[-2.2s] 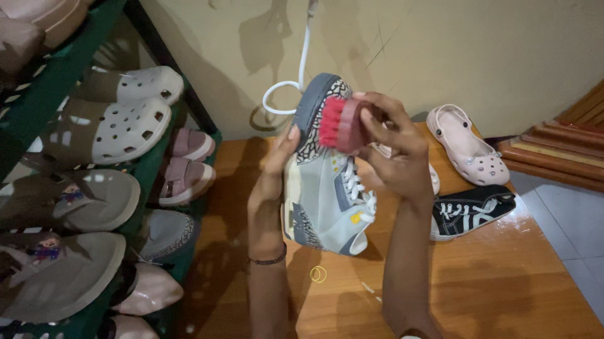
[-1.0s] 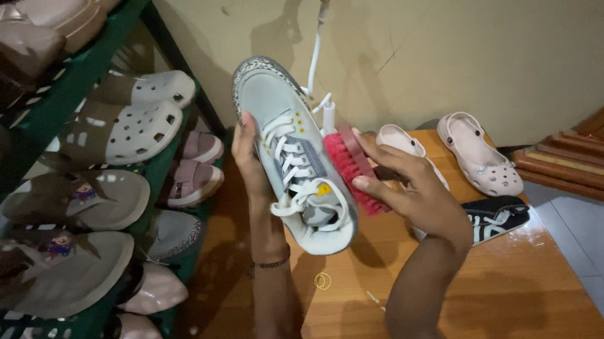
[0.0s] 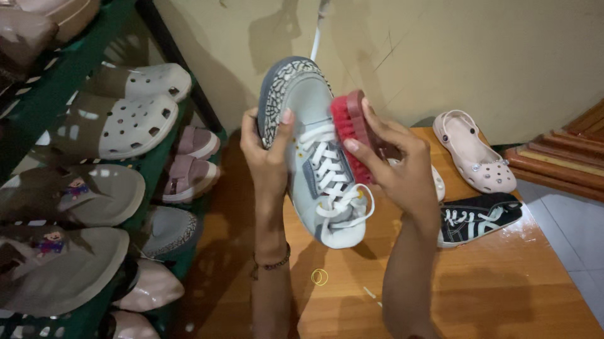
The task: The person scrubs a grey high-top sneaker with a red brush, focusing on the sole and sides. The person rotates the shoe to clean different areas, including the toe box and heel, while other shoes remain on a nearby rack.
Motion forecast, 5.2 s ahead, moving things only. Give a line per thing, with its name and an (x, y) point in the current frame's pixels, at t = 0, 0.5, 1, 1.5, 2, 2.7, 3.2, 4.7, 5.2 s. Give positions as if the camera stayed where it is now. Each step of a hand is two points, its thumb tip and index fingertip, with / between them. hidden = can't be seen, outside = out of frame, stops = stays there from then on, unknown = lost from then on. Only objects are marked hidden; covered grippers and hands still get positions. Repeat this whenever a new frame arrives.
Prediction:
grey high-top sneaker: (315, 153) (319, 164) (325, 162) (302, 147) (309, 156) (305, 145) (290, 134) (297, 141) (306, 142)
red scrub brush: (356, 135) (363, 113) (367, 122) (355, 151) (359, 118) (340, 124) (352, 126) (359, 141) (359, 133)
left hand: (285, 116)/(277, 114) (314, 123)/(296, 115) (324, 121)/(302, 112) (262, 110)/(264, 108) (262, 108)/(298, 98) (317, 142)/(284, 98) (295, 143)/(236, 101) (300, 141)/(269, 91) (311, 145)/(282, 94)
right hand: (351, 146)/(365, 102) (348, 136)/(364, 96) (357, 142)/(354, 120) (356, 178)/(355, 127) (368, 129)/(378, 85) (339, 143)/(356, 88) (341, 153)/(352, 104) (348, 166)/(351, 123) (345, 154)/(357, 108)

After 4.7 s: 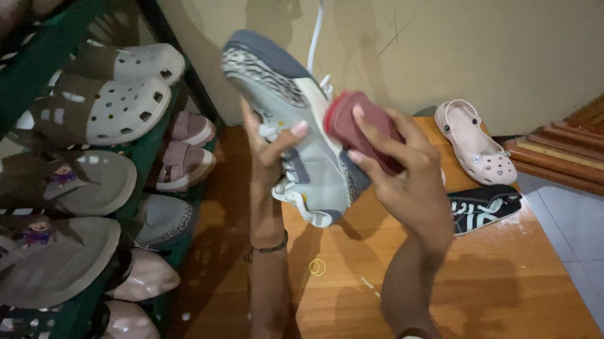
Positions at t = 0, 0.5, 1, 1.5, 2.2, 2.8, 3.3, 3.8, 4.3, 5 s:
grey high-top sneaker: (297, 130) (306, 131) (295, 130) (285, 123) (271, 118) (275, 120) (289, 124) (289, 126) (292, 124) (267, 120)
red scrub brush: (363, 130) (364, 122) (352, 131) (347, 128) (361, 133) (353, 133) (357, 128) (350, 127) (358, 121) (362, 142)
left hand: (300, 129)/(268, 75) (312, 134)/(281, 79) (293, 128)/(263, 78) (280, 119)/(237, 81) (269, 124)/(210, 90) (291, 134)/(225, 86) (324, 144)/(260, 83) (327, 154)/(261, 87) (338, 149)/(254, 83) (289, 145)/(214, 98)
right hand: (350, 156)/(355, 110) (348, 144)/(363, 94) (342, 159)/(347, 113) (336, 153)/(341, 104) (353, 160)/(352, 113) (350, 163)/(350, 115) (354, 166)/(370, 111) (344, 163)/(364, 112) (351, 161)/(373, 104) (358, 173)/(356, 127)

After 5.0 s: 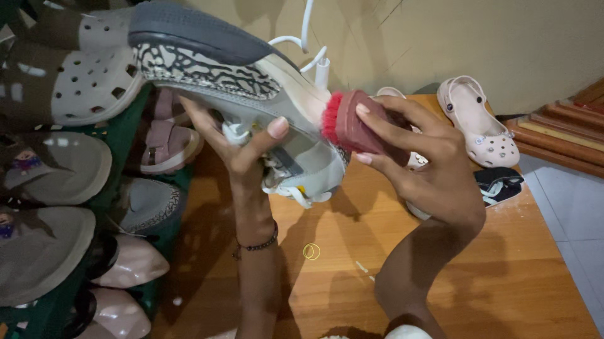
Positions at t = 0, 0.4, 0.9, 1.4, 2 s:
grey high-top sneaker: (255, 99) (281, 103) (296, 112) (234, 109) (257, 108)
red scrub brush: (364, 125) (353, 98) (373, 91) (345, 122) (344, 110)
left hand: (281, 128)/(193, 72) (321, 140)/(240, 64) (336, 145)/(246, 52) (255, 145)/(188, 103) (286, 152)/(203, 93)
right hand: (358, 160)/(358, 107) (343, 141)/(374, 85) (355, 138)/(399, 76) (339, 161)/(341, 106) (341, 148)/(357, 95)

